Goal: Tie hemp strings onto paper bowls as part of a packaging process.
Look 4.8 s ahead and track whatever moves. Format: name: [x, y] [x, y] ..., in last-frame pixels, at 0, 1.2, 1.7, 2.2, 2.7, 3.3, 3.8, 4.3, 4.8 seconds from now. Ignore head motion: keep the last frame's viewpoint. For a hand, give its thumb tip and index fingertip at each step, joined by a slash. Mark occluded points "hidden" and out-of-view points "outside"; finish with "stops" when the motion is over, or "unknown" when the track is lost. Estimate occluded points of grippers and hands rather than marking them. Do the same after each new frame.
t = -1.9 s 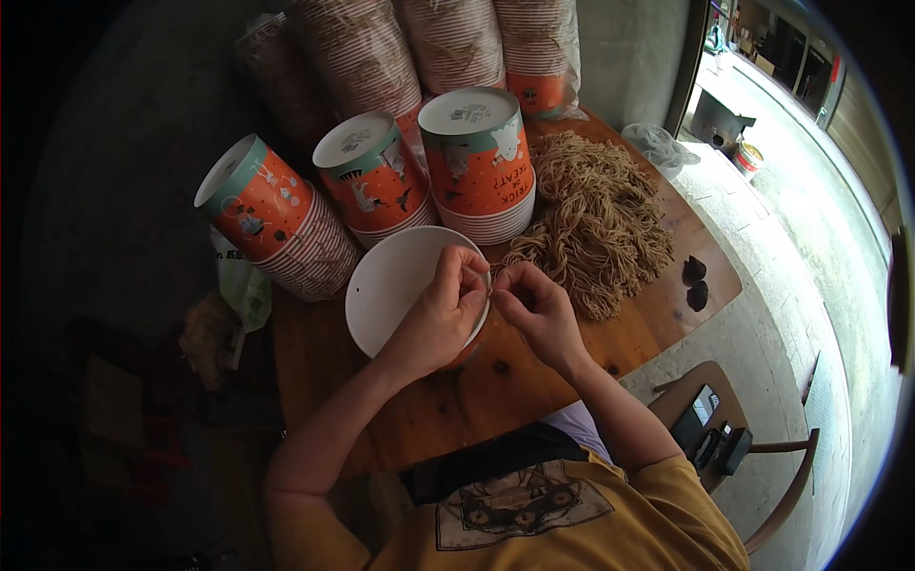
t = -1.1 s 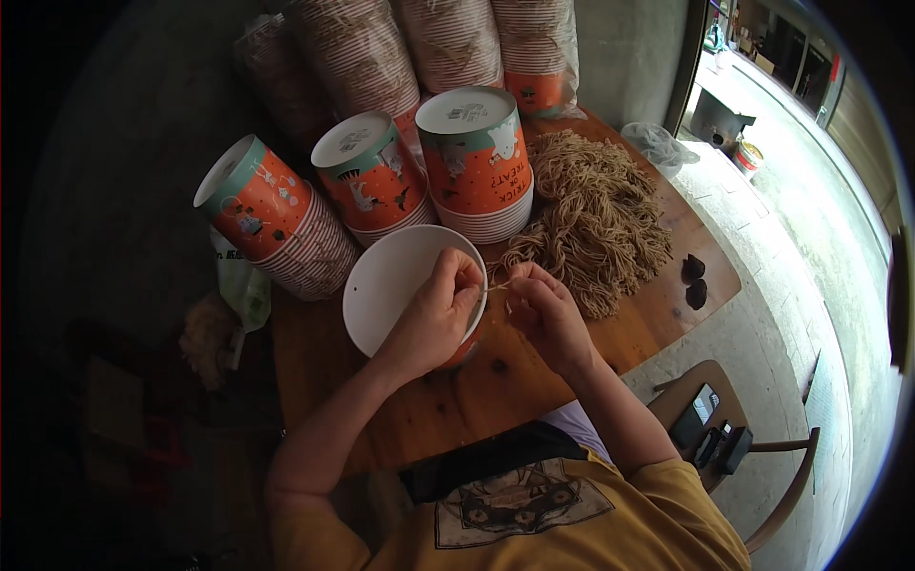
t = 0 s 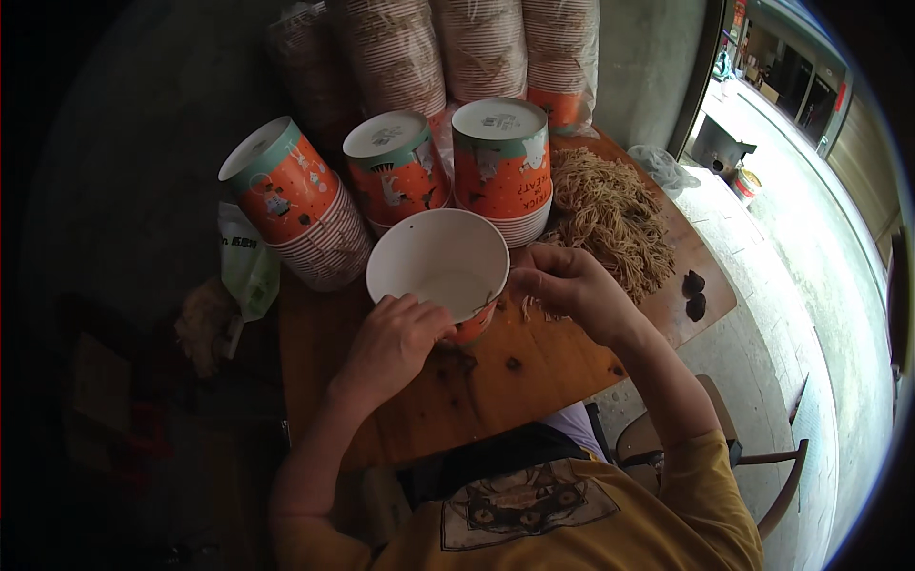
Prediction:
orange paper bowl with white inside: [439, 274] [440, 288] [446, 288] [444, 286] [432, 290] [429, 291] [432, 291] [451, 291] [425, 296]
single hemp string: [506, 285] [490, 268] [501, 258] [497, 267] [479, 270] [473, 280] [477, 281] [466, 317] [471, 304]
left hand: [449, 333]/[439, 334] [362, 315]/[374, 320] [418, 293]/[427, 271] [544, 306]/[560, 309] [515, 353]/[518, 361] [526, 358]/[529, 357] [505, 385]/[493, 384] [470, 349]/[456, 354] [423, 351]/[444, 307]
right hand: [516, 280]/[515, 300] [599, 224]/[578, 219] [630, 257]/[613, 252] [577, 290]/[555, 285] [561, 314]/[553, 308] [522, 324]/[515, 342] [523, 365]/[515, 323] [506, 361]/[508, 351] [523, 323]/[519, 330]

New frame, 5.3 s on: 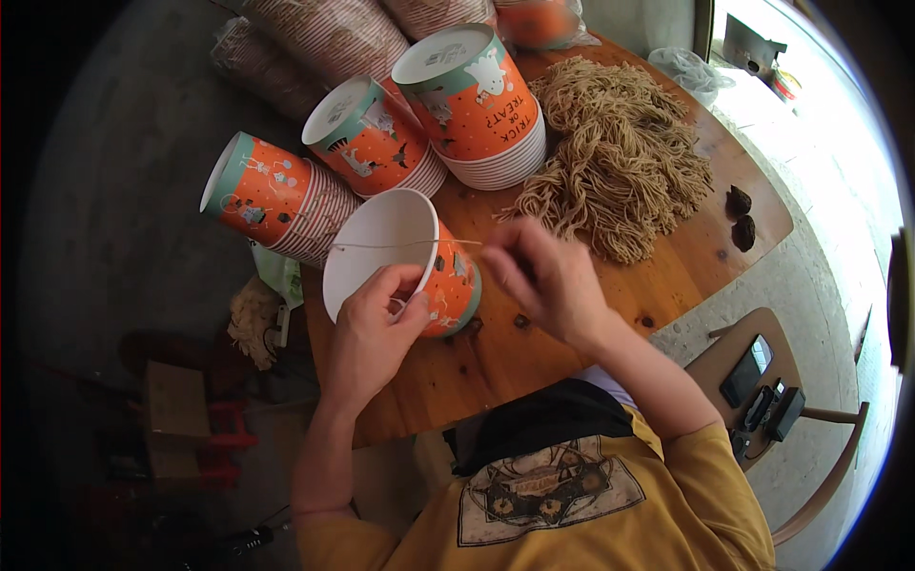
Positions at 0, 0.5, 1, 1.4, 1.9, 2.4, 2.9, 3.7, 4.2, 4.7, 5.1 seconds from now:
orange paper bowl with white inside: [400, 264] [393, 269] [393, 265] [390, 263] [384, 262] [382, 266] [389, 268] [394, 273] [422, 271] [435, 267] [440, 266]
single hemp string: [436, 241] [416, 233] [423, 220] [413, 216] [400, 222] [400, 224] [410, 228] [428, 234] [477, 237] [426, 253] [490, 236]
left hand: [424, 298]/[422, 273] [408, 304]/[412, 277] [426, 302]/[432, 274] [422, 299]/[421, 288] [412, 297]/[413, 285] [412, 303]/[405, 296] [409, 311]/[403, 281] [425, 313]/[435, 283] [463, 289]/[461, 285] [493, 234]/[501, 229] [504, 250]/[517, 251]
right hand: [484, 254]/[497, 243] [445, 290]/[461, 279] [443, 302]/[459, 287] [441, 300]/[453, 289] [440, 307]/[453, 295] [435, 309]/[441, 300] [436, 289]/[450, 280] [450, 297]/[461, 287] [518, 303]/[518, 280] [497, 254]/[482, 244] [483, 231]/[473, 221]

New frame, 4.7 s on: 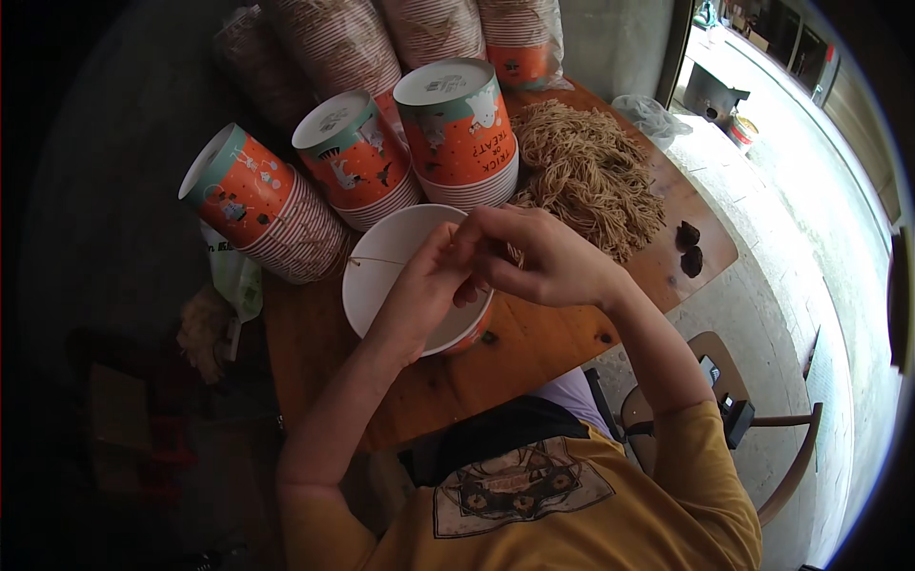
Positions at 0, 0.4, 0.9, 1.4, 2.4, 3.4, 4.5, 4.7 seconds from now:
orange paper bowl with white inside: [419, 280] [424, 279] [425, 275] [432, 279] [441, 270] [435, 265] [444, 254] [444, 254]
single hemp string: [415, 264] [473, 254] [486, 240] [493, 245] [481, 261] [474, 242] [485, 240] [485, 243]
left hand: [475, 253]/[483, 249] [485, 267]/[495, 269] [491, 262]/[500, 264] [495, 273]/[505, 273] [493, 298]/[505, 248] [491, 299]/[487, 239] [489, 292]/[498, 263] [493, 296]/[494, 282]
right hand: [485, 268]/[471, 259] [468, 248]/[459, 239] [504, 280]/[521, 269] [490, 303]/[508, 301] [508, 276]/[481, 260] [507, 296]/[505, 277] [509, 289]/[513, 280] [509, 289]/[517, 280]

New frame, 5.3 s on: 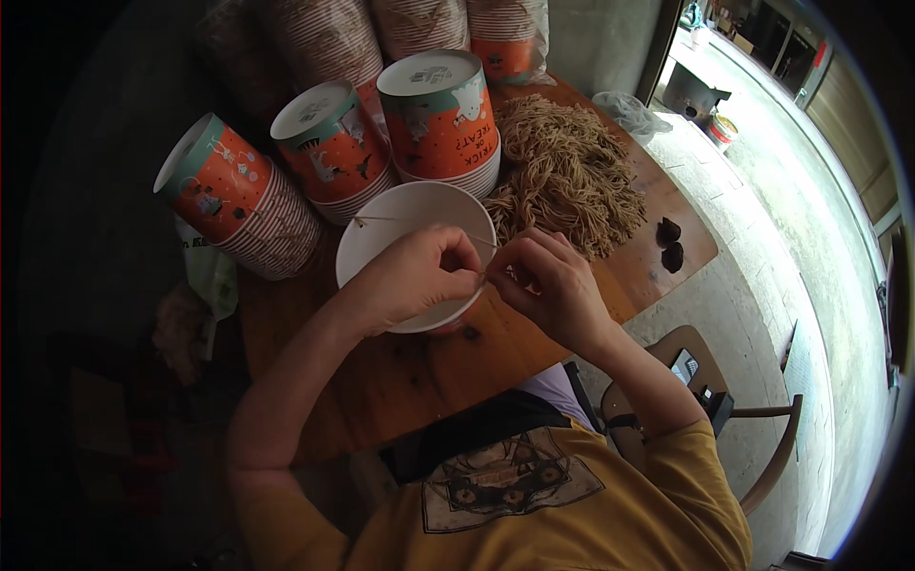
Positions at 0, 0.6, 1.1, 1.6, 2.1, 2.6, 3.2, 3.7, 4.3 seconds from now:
left hand: [478, 289]/[476, 279] [469, 275]/[471, 258] [465, 277]/[464, 267] [448, 260]/[452, 248] [468, 280]/[470, 277] [472, 277]/[475, 274] [478, 270]/[478, 267] [475, 268]/[470, 262] [472, 262]/[469, 260]

